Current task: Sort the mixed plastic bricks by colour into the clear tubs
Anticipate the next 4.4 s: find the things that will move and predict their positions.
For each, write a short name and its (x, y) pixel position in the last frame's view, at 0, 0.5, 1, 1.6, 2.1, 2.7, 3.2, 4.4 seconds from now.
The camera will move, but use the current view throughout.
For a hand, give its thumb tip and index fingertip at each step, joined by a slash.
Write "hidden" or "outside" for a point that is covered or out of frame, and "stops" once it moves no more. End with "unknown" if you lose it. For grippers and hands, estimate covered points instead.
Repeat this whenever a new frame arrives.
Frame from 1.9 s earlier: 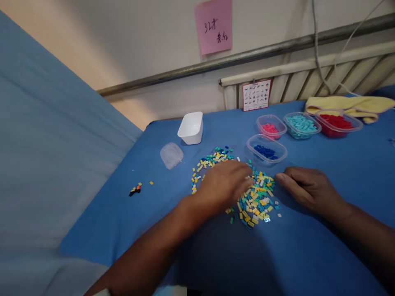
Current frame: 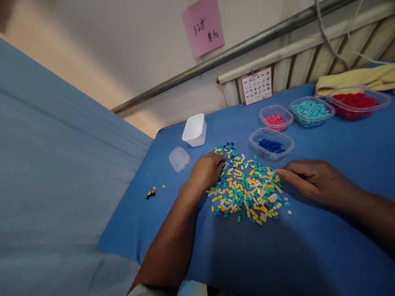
left hand: (221, 163)/(224, 161) (221, 165)/(225, 163) (221, 167)/(227, 167) (223, 169)/(228, 170) (221, 162)/(225, 160) (224, 168)/(228, 166) (228, 164)/(229, 163) (221, 161)/(227, 159)
right hand: (277, 175)/(298, 187) (277, 174)/(296, 186) (277, 176)/(293, 187) (276, 174)/(294, 186) (274, 169)/(292, 181) (275, 172)/(287, 184) (273, 173)/(289, 184) (272, 174)/(286, 185)

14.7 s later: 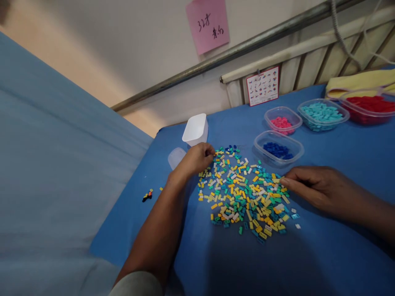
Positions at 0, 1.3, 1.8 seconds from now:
left hand: (210, 159)/(215, 157) (228, 151)/(229, 147) (221, 149)/(225, 148)

